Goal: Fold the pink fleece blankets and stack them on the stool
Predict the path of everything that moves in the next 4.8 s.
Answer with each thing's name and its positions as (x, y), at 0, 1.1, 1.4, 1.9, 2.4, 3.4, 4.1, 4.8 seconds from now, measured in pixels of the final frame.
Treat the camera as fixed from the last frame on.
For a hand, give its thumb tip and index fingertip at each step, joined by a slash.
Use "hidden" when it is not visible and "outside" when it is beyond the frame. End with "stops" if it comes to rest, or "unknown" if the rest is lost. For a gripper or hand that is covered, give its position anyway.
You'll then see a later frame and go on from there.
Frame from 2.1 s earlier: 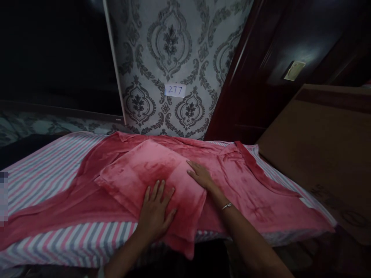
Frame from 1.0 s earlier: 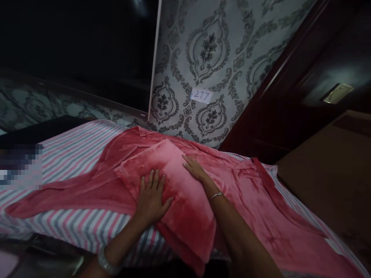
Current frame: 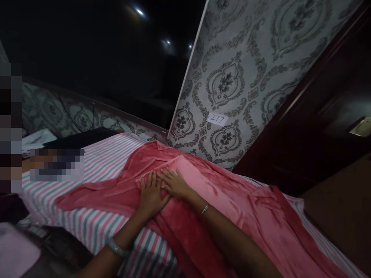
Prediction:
left hand: (167, 193)/(161, 176) (168, 193)/(162, 176) (168, 189)/(162, 174) (200, 240)/(211, 222) (201, 240)/(210, 221) outside/(224, 272) (197, 235)/(197, 208) (196, 239)/(197, 213)
right hand: (160, 185)/(157, 174) (184, 168)/(185, 161) (191, 204)/(188, 188) (214, 200)/(213, 187) (225, 197)/(222, 190) (229, 200)/(223, 193) (192, 204)/(186, 190) (209, 188)/(207, 179)

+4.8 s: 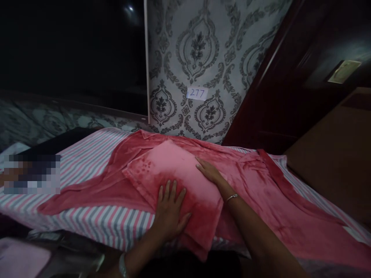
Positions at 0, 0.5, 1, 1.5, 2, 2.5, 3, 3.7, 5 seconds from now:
left hand: (187, 211)/(185, 190) (185, 210)/(185, 192) (152, 185)/(148, 169) (152, 186)/(148, 170) (152, 185)/(148, 170) (163, 173)/(159, 160) (140, 167)/(136, 158) (156, 168)/(157, 159) (154, 168)/(154, 158)
right hand: (196, 165)/(195, 157) (172, 166)/(169, 156) (149, 165)/(146, 157) (168, 149)/(168, 144) (162, 160)/(159, 154) (162, 174)/(158, 163) (162, 172)/(159, 162) (183, 253)/(169, 236) (196, 210)/(194, 192)

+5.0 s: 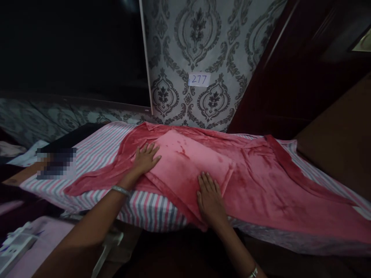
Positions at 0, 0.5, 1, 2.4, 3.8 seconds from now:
left hand: (159, 156)/(158, 147) (194, 175)/(196, 162) (212, 202)/(214, 182) (193, 165)/(195, 154) (144, 172)/(149, 156)
right hand: (199, 192)/(198, 177) (231, 196)/(229, 179) (225, 187)/(225, 170) (187, 187)/(187, 173) (200, 215)/(187, 194)

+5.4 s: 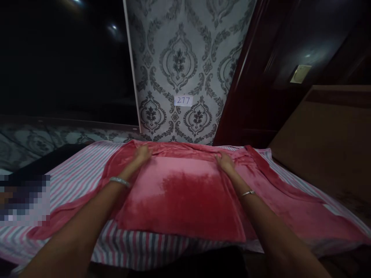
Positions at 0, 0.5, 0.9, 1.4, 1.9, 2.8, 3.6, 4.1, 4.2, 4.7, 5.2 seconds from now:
right hand: (212, 154)/(211, 154) (190, 172)/(191, 164) stops

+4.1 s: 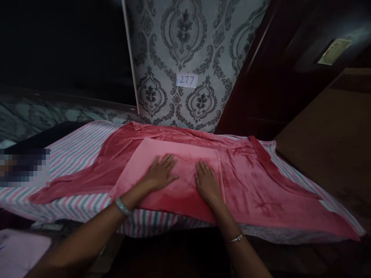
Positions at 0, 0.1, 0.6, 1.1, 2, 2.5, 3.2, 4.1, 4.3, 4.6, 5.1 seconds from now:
left hand: (178, 176)/(176, 161) (165, 168)/(163, 156) (151, 154)/(147, 144) (167, 151)/(165, 144) (168, 151)/(167, 144) (168, 180)/(170, 167) (166, 182)/(169, 169) (164, 194)/(165, 176) (143, 182)/(143, 168) (142, 180)/(143, 168) (162, 162)/(165, 152)
right hand: (197, 175)/(196, 165) (197, 175)/(196, 165) (194, 172)/(193, 161) (175, 158)/(178, 150) (202, 153)/(205, 150) (163, 196)/(170, 175) (202, 197)/(202, 181) (198, 193)/(198, 178) (197, 194)/(197, 178) (196, 191)/(196, 176) (169, 178)/(168, 164)

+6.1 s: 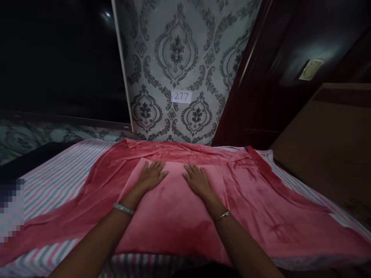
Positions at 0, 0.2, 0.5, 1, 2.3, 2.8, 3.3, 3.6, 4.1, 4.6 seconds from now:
folded pink fleece blanket: (173, 205) (173, 205) (173, 205) (173, 205) (173, 205) (176, 200) (194, 151) (192, 157) (178, 192) (176, 189)
left hand: (166, 171)/(164, 163) (164, 168)/(163, 162) (158, 163)/(156, 160) (154, 163)/(150, 159) (148, 170)/(144, 165) (146, 169)/(148, 169) (131, 122)/(131, 113) (124, 150)/(127, 136) (107, 236)/(126, 216) (162, 207)/(160, 187)
right hand: (184, 172)/(184, 165) (185, 169)/(186, 165) (195, 166)/(196, 165) (199, 166)/(200, 166) unknown

